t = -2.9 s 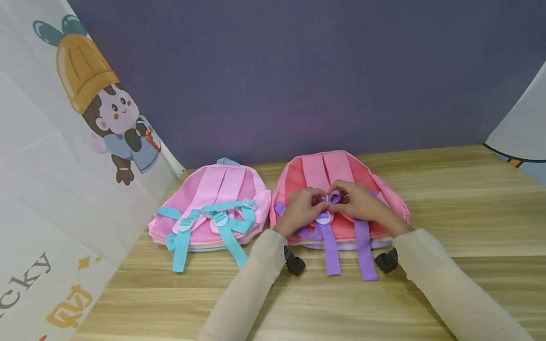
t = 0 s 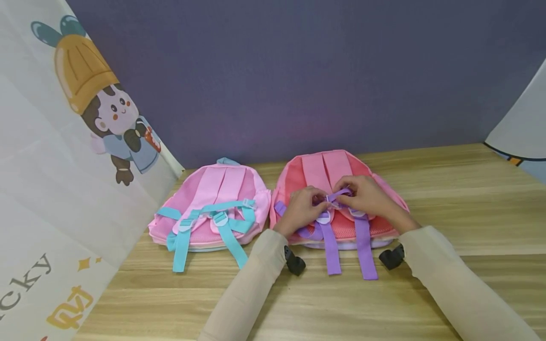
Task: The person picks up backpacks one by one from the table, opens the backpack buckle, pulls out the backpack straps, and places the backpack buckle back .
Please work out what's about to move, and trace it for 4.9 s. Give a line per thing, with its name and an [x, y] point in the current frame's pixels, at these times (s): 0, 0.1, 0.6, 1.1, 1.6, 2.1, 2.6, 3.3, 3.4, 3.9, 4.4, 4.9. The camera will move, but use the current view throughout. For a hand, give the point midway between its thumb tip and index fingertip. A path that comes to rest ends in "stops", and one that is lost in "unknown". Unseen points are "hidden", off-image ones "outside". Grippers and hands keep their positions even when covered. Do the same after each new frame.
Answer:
purple backpack strap: [340, 193] [340, 193] [340, 194] [340, 195] [341, 195] [344, 197] [350, 196] [354, 191] [356, 189] [359, 201] [360, 203] [360, 205]
right hand: [339, 197] [340, 196] [336, 198] [337, 198] [338, 198] [345, 190] [352, 179] [375, 172] [379, 173] [394, 191] [395, 201] [386, 192]

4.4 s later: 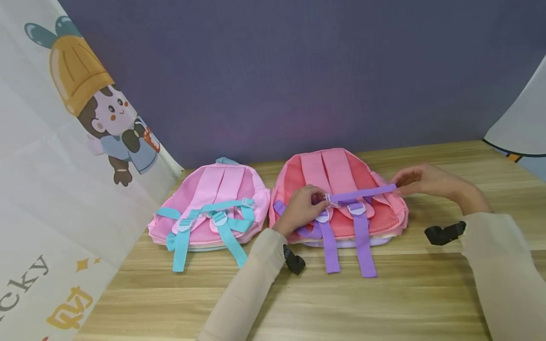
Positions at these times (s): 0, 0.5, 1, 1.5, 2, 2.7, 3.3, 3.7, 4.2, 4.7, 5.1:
purple backpack strap: [361, 194] [362, 196] [343, 198] [340, 198] [341, 198] [345, 195] [347, 194] [349, 194] [352, 193] [357, 192] [360, 191]
small white strap buckle: [328, 198] [328, 198] [329, 197] [330, 197] [331, 198] [337, 196] [344, 193] [349, 191] [357, 189] [365, 189] [371, 187]
right hand: [396, 191] [386, 183] [348, 192] [332, 200] [335, 201] [342, 199] [347, 196] [353, 194] [360, 194] [368, 192] [375, 190]

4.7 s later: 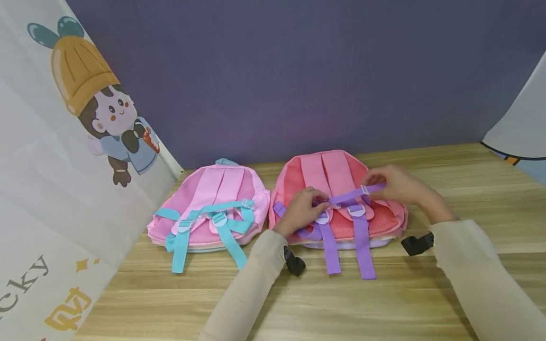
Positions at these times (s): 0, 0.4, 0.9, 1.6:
small white strap buckle: [364, 190] [371, 188] [377, 187] [380, 197]
right hand: [368, 194] [375, 191] [381, 190] [384, 199]

